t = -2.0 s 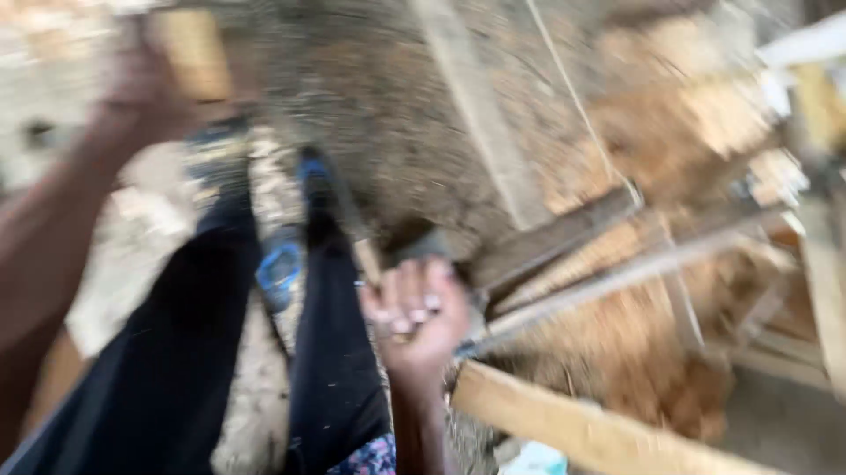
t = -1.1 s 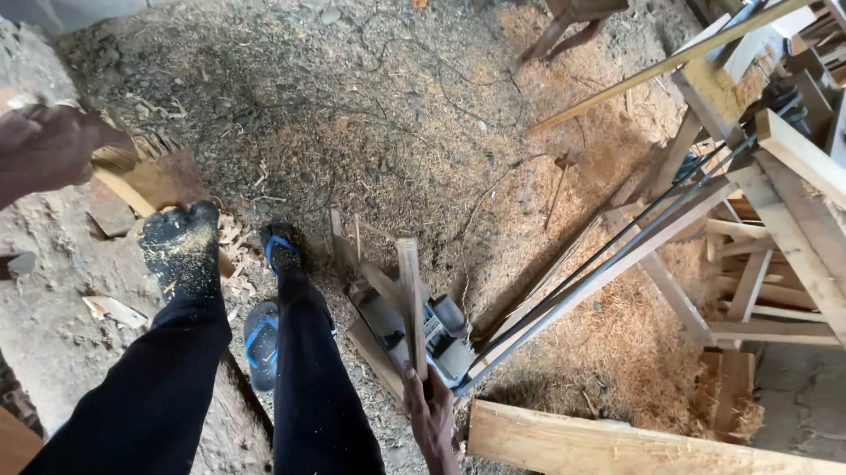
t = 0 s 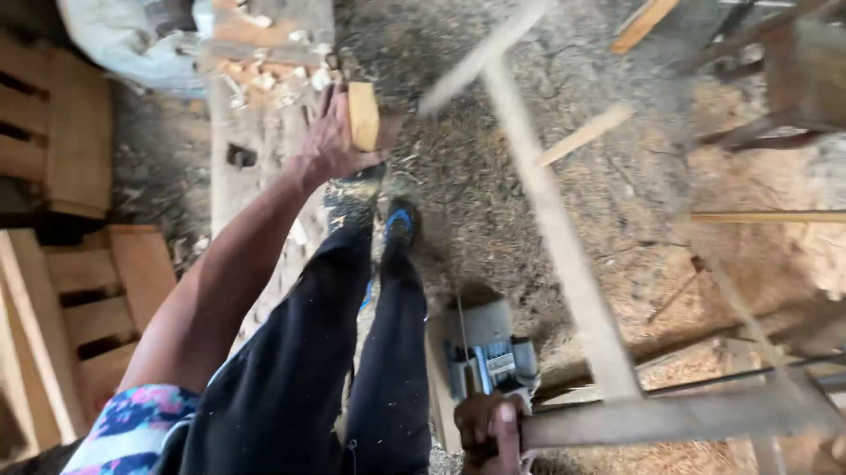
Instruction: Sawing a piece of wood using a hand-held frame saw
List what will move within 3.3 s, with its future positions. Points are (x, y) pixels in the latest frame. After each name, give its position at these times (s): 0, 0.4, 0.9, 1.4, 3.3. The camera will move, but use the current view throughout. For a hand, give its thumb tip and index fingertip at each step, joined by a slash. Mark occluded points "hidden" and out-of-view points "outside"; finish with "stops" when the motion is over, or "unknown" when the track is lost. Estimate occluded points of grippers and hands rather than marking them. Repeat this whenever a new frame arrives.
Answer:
wooden frame saw: (549, 205) (536, 193) (529, 227) (502, 139) (528, 228)
left hand: (390, 162)/(350, 92) (381, 167)/(352, 95) (376, 159)/(345, 83) (376, 149)/(339, 80) (346, 129)/(336, 75)
right hand: (520, 425)/(483, 446) (472, 396)/(462, 442) outside (439, 266)/(431, 309) (453, 397)/(450, 427)

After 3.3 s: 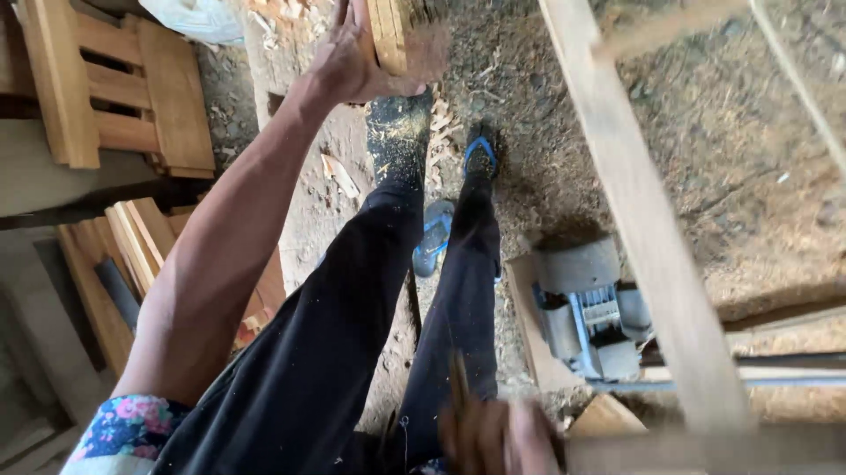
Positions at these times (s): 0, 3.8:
wooden frame saw: (616, 161) (571, 96)
right hand: (502, 383)/(496, 418) (466, 224)/(460, 272)

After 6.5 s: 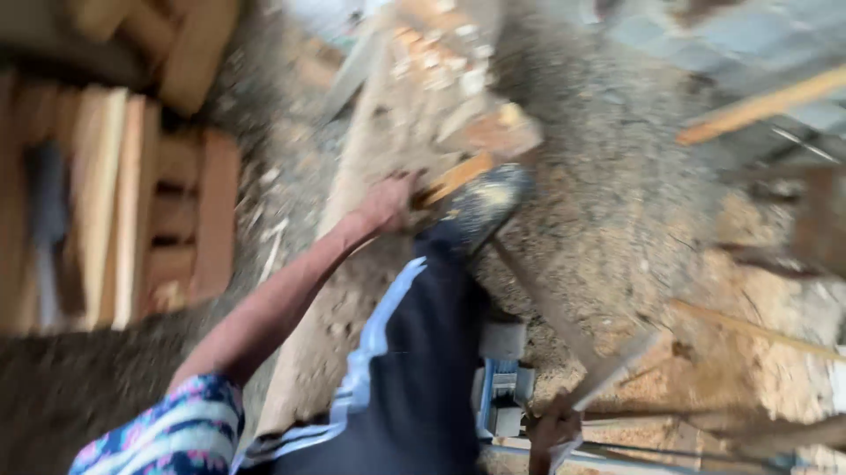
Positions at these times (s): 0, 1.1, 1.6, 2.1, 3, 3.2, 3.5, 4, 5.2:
wooden frame saw: (571, 338) (613, 339) (597, 335) (573, 332) (558, 291) (562, 295) (562, 305) (520, 324) (712, 244)
yellow wooden plank with mortise slots: (452, 181) hidden hidden (528, 107) (548, 124) (541, 116) (516, 125) (511, 132) (495, 135)
right hand: (555, 403)/(543, 428) (588, 383)/(578, 376) (569, 392)/(559, 401) (560, 413)/(548, 425) (565, 372)/(554, 394) (564, 372)/(554, 393) (561, 383)/(550, 400) (500, 399)/(501, 402) (594, 400)/(557, 404)

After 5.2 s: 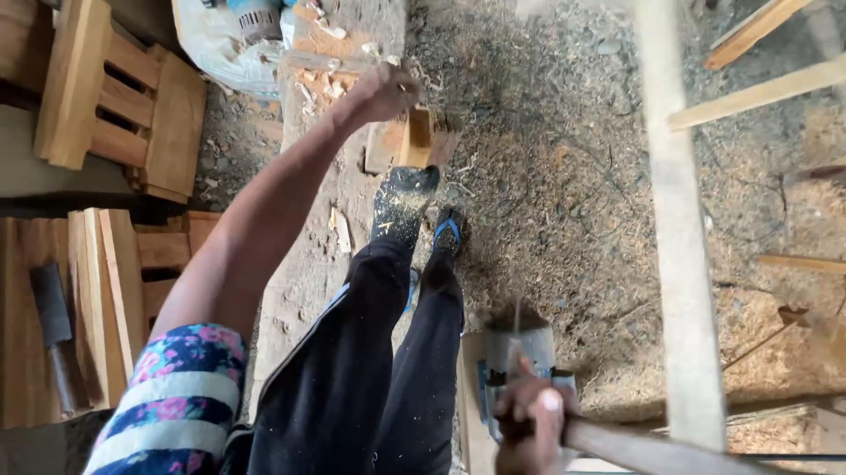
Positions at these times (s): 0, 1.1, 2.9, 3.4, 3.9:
wooden frame saw: (675, 185) (564, 158) (559, 287) stops
yellow wooden plank with mortise slots: (418, 135) (412, 137) (222, 197) (219, 183) (103, 183)
left hand: (411, 82)/(416, 93) (411, 105)/(401, 107) (263, 215)/(280, 197) (304, 198)/(289, 224) (140, 149)/(90, 165)
right hand: (575, 408)/(528, 420) (517, 349)/(509, 393) (577, 362)/(577, 370) (577, 354)/(577, 364) (583, 341)/(585, 351)

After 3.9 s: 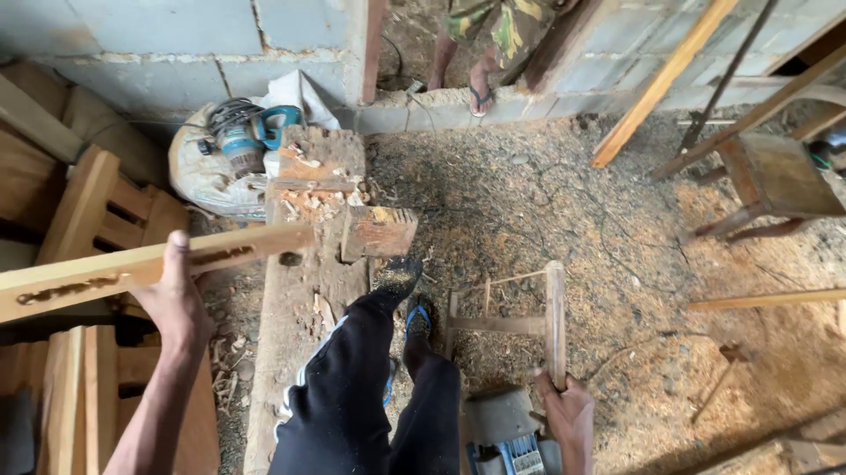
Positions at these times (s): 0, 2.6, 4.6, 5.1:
yellow wooden plank with mortise slots: (143, 268) (95, 279) (94, 261) (81, 251)
left hand: (179, 238)/(123, 262) (104, 253)/(110, 255) (178, 285)/(61, 256) (176, 279)/(66, 253)

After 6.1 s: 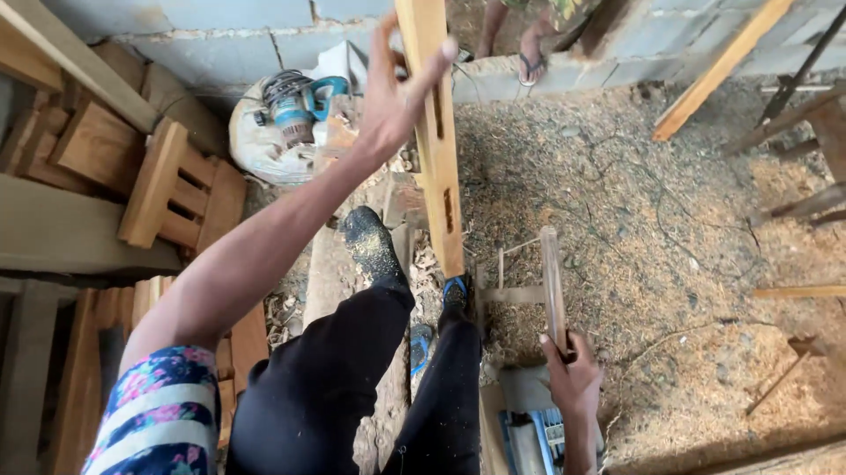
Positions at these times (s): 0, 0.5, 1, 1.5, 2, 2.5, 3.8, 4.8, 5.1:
wooden frame saw: (521, 294) (541, 330) (567, 344) (551, 342) (501, 359) (554, 315) (559, 208) (534, 211) (534, 210)
yellow wooden plank with mortise slots: (435, 112) (425, 170) (430, 167) (422, 188) (422, 194) (428, 203) (420, 208) stops
left hand: (444, 58)/(403, 16) (433, 201)/(422, 156) (440, 178)/(411, 132) (427, 211)/(418, 165) (425, 217)/(421, 172) (431, 229)/(420, 201) (416, 174)/(414, 190) (424, 191)/(422, 186) (424, 190)/(420, 187)
right hand: (546, 340)/(554, 339) (567, 402)/(577, 394) (597, 424)/(589, 437) (550, 416)/(560, 405) (489, 450)/(496, 445) (539, 399)/(550, 436) (525, 354)/(524, 383) (512, 349)/(510, 379) (509, 350)/(506, 380)

